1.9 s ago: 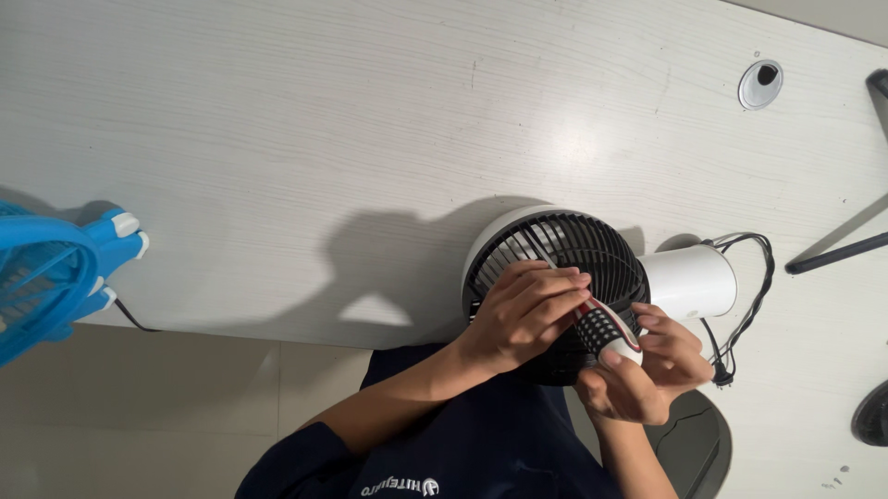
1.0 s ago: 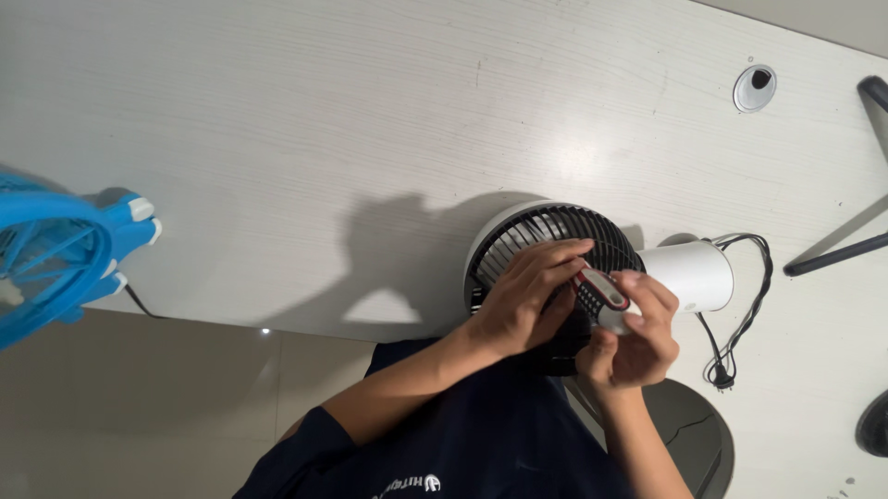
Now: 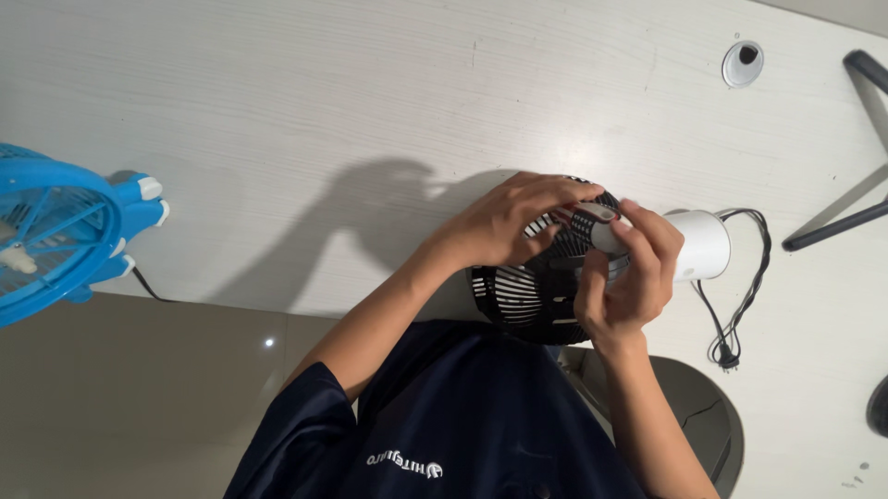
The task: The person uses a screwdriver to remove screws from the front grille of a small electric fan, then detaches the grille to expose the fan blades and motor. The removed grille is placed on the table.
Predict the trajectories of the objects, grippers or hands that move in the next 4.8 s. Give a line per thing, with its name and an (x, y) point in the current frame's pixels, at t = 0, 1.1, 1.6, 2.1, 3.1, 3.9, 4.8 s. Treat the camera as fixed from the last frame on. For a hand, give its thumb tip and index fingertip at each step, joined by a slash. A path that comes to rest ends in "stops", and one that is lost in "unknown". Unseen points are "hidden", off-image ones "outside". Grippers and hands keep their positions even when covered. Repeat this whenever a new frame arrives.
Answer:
red and white screwdriver: (591, 220) (587, 230) (736, 248) (720, 251) (716, 269) (681, 234) (667, 228)
left hand: (566, 235)/(597, 194) (567, 239)/(582, 210) (561, 222)/(548, 167) (536, 248)/(526, 191) (583, 287)/(584, 221) (650, 240)/(668, 199) (641, 232)/(656, 197)
right hand: (593, 249)/(616, 228) (596, 250)/(645, 237) (760, 310)/(884, 305) (746, 287)/(834, 280) (711, 276)/(771, 274) (702, 257)/(725, 239) (682, 258)/(707, 232)

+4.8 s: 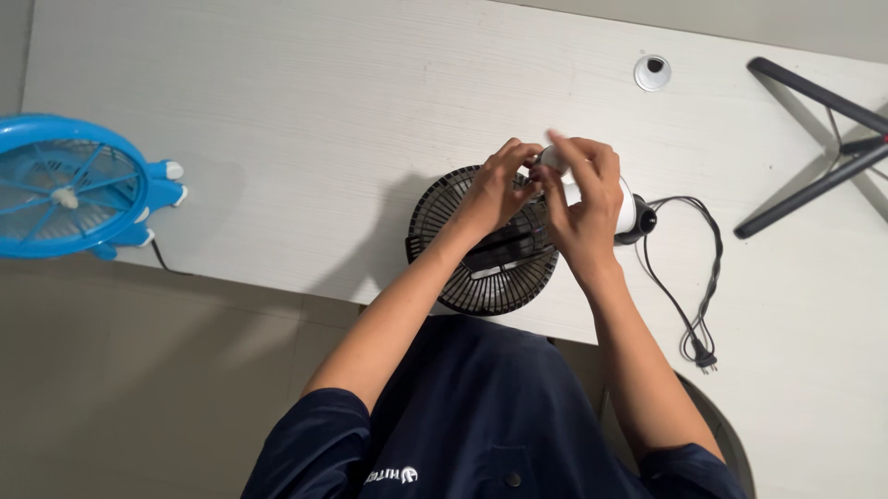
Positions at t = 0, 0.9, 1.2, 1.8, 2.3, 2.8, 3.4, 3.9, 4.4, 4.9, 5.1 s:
right hand: (543, 167)/(552, 137) (542, 168)/(548, 142) (550, 162)/(557, 142) (555, 152)/(565, 134) (551, 166)/(563, 142) (555, 174)/(566, 149) (571, 163)/(573, 138) (560, 166)/(565, 149) (555, 165)/(563, 145) (563, 161)/(572, 137) (572, 156)/(574, 137)

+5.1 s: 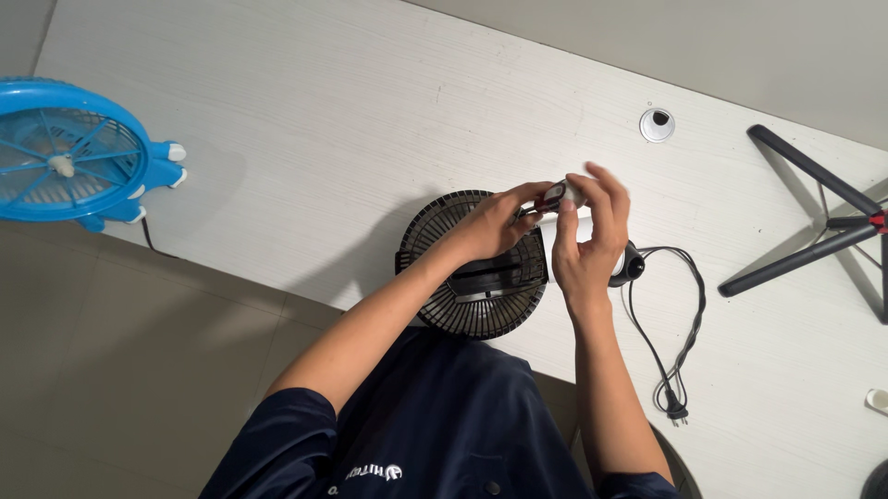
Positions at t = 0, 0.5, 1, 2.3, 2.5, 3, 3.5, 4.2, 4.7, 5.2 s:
red and white screwdriver: (555, 195) (553, 199) (553, 200) (574, 190) (583, 182) (568, 188) (549, 178) (557, 188) stops
left hand: (540, 218)/(556, 186) (539, 218)/(557, 185) (541, 218)/(557, 188) (558, 210)/(575, 181) (547, 205)/(563, 178) (503, 197)/(500, 191) (498, 205)/(496, 195) (547, 214)/(572, 179) stops
right hand: (565, 198)/(569, 180) (563, 200)/(565, 183) (553, 204)/(563, 178) (588, 196)/(615, 160) (600, 194)/(630, 158) (578, 200)/(598, 165) (559, 192)/(568, 166) (565, 189)/(574, 164) (575, 183)/(581, 159) (566, 184)/(571, 160)

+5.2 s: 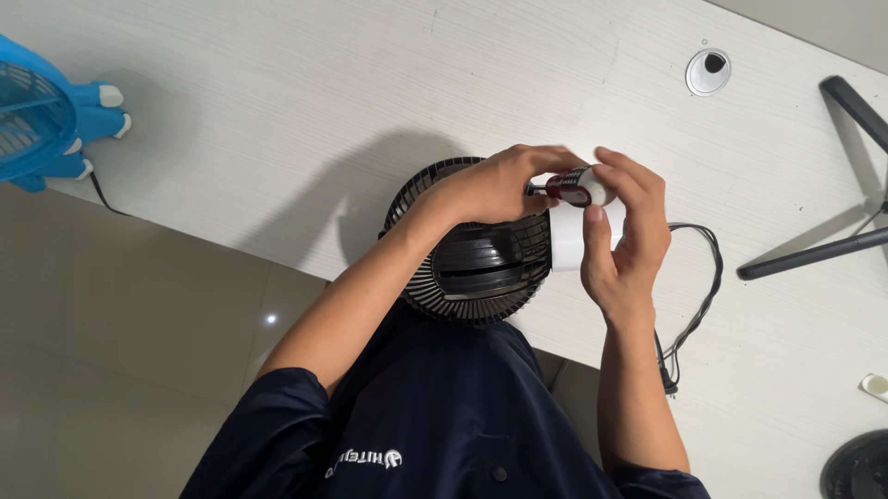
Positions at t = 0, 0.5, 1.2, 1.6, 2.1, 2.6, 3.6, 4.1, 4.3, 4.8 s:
red and white screwdriver: (572, 187) (575, 188) (573, 187) (578, 189) (582, 192) (590, 194) (539, 181) (469, 270) (467, 296) (489, 385)
left hand: (560, 210)/(591, 174) (559, 205)/(589, 177) (561, 206)/(590, 183) (563, 208)/(594, 183) (567, 208)/(596, 183) (571, 208)/(602, 183) (555, 219)/(567, 181) (506, 308)/(512, 271) (504, 337)/(514, 300) (502, 424)/(522, 406)
right hand: (589, 197)/(599, 167) (591, 202)/(601, 172) (578, 198)/(597, 170) (583, 200)/(604, 173) (592, 205)/(612, 177) (598, 209)/(628, 177) (568, 202)/(590, 156) (564, 247)/(554, 212) (570, 267)/(561, 241) (544, 378)/(541, 364)

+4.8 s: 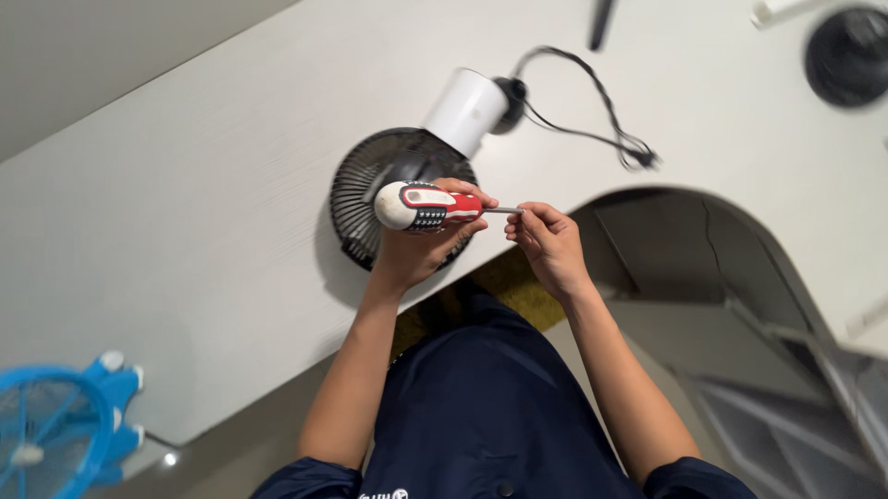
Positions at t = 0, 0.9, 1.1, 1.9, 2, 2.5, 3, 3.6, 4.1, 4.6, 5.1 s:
red and white screwdriver: (447, 208) (597, 237) (669, 221) (728, 174) (728, 174) (726, 173) (726, 172) (668, 169) (564, 222) (544, 196) (534, 114)
small silver screw: (520, 211) hidden hidden hidden outside outside outside outside outside hidden hidden
left hand: (485, 223)/(477, 197) (595, 258)/(599, 235) (659, 240)/(663, 220) (728, 185)/(718, 172) (729, 185)/(718, 173) (732, 183)/(716, 173) (729, 185)/(717, 174) (675, 190)/(666, 170) (555, 269)/(539, 240) (504, 288)/(503, 283) (441, 275)/(453, 280)
right hand: (528, 213)/(518, 210) (680, 252)/(678, 247) (764, 249)/(764, 247) (870, 185)/(873, 183) (872, 182)/(879, 181) (868, 181)/outside (863, 188)/(883, 189) (723, 156)/(717, 140) (569, 197)/(564, 168) (551, 162)/(547, 127) (547, 68)/(551, 27)

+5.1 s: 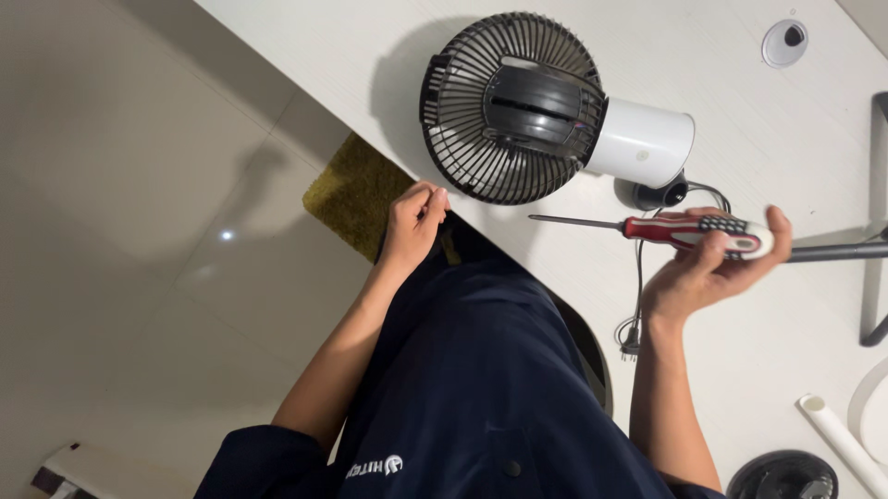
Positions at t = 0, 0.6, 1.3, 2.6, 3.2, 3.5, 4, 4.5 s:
red and white screwdriver: (659, 230) (691, 221) (666, 209) (692, 111) (689, 101) (550, 47) (496, 65) (486, 46)
small black and white fan: (527, 112) (525, 112) (532, 109) (525, 148) (522, 151) (515, 156) (515, 156) (520, 163)
left hand: (445, 191)/(443, 206) (523, 149)/(508, 83) (527, 162)/(509, 82) (467, 148)/(436, 110) (444, 153)/(416, 121) (399, 148)/(391, 114) (376, 169)/(385, 143) (463, 126)/(450, 90)
right hand: (721, 228)/(770, 215) (715, 237)/(789, 221) (671, 235)/(738, 222) (721, 121)/(817, 109) (738, 108)/(756, 77) (575, 51)/(640, 6) (490, 65)/(511, 32) (473, 56)/outside

